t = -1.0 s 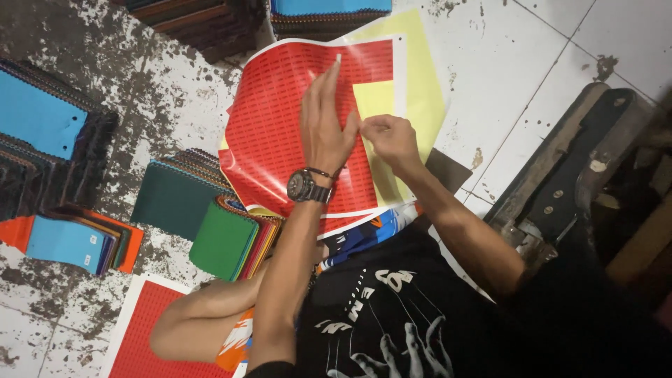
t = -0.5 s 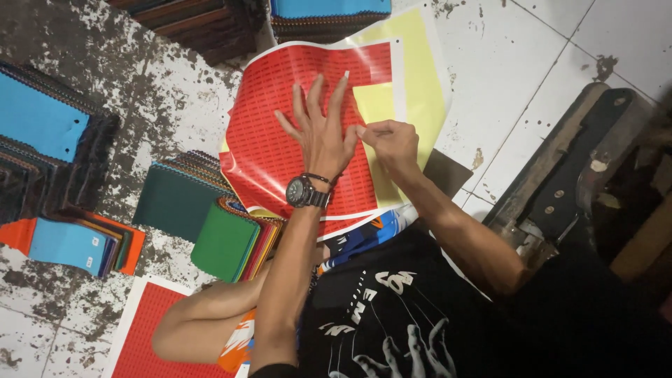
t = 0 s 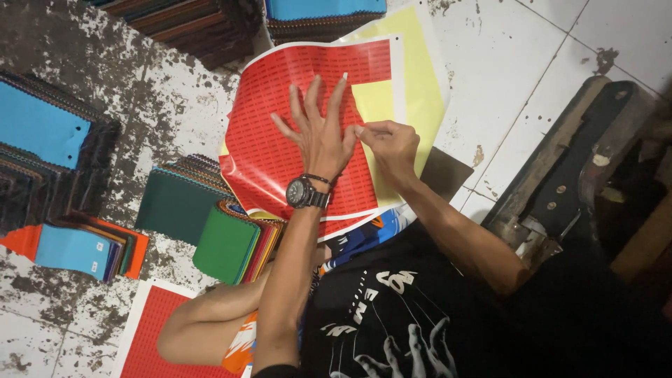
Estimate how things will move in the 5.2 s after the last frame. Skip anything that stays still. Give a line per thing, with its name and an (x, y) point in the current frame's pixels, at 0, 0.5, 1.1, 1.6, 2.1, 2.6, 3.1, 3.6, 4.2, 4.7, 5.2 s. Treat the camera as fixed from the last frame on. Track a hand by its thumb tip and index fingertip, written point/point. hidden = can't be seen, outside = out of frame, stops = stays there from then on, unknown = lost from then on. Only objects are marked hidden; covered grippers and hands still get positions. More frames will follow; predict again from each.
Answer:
green fabric swatch book: (208, 224) (208, 224) (208, 224) (208, 224) (208, 224) (208, 224) (212, 218) (215, 216) stops
small red sticker: hidden (361, 126) (266, 164) (128, 259) (142, 224) (148, 215) hidden hidden hidden hidden hidden
small red sticker: hidden hidden (211, 164) hidden hidden hidden hidden (137, 231) (152, 214) stops
small red sticker: hidden (311, 84) (168, 150) (67, 257) hidden hidden hidden hidden hidden hidden hidden
left hand: (349, 130)/(342, 82) (354, 130)/(319, 88) (244, 179)/(170, 163) (82, 296)/(122, 260) (146, 254)/(129, 247) (162, 244)/(151, 226) (174, 239)/(144, 216) (155, 247)/(108, 237) (147, 247)/(110, 234) (147, 240)/(152, 220) (140, 250)/(133, 230)
right hand: (352, 128)/(363, 123) (368, 131)/(370, 128) (272, 163)/(265, 149) (138, 253)/(130, 248) (152, 219)/(151, 218) (156, 205)/(157, 206) (152, 197)/(137, 192) (161, 207)/(173, 200) (160, 212)/(159, 212) (163, 204)/(167, 200) (151, 198)/(151, 194)

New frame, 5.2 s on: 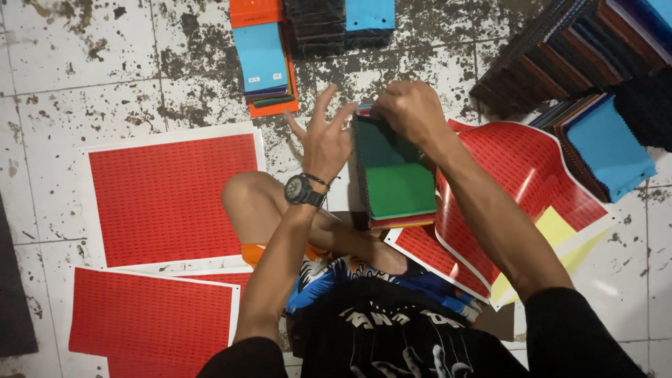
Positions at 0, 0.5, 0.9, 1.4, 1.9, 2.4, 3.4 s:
left hand: (335, 120)/(354, 108) (341, 121)/(341, 80) (344, 126)/(351, 84) (337, 126)/(355, 117) (338, 132)/(365, 112) (322, 128)/(332, 92) (352, 123)/(355, 87)
right hand: (376, 106)/(382, 105) (373, 123)/(368, 118) (371, 124)/(371, 123) (373, 115)/(374, 118) (375, 107)/(378, 93) (378, 111)/(379, 105) (374, 125)/(372, 122)

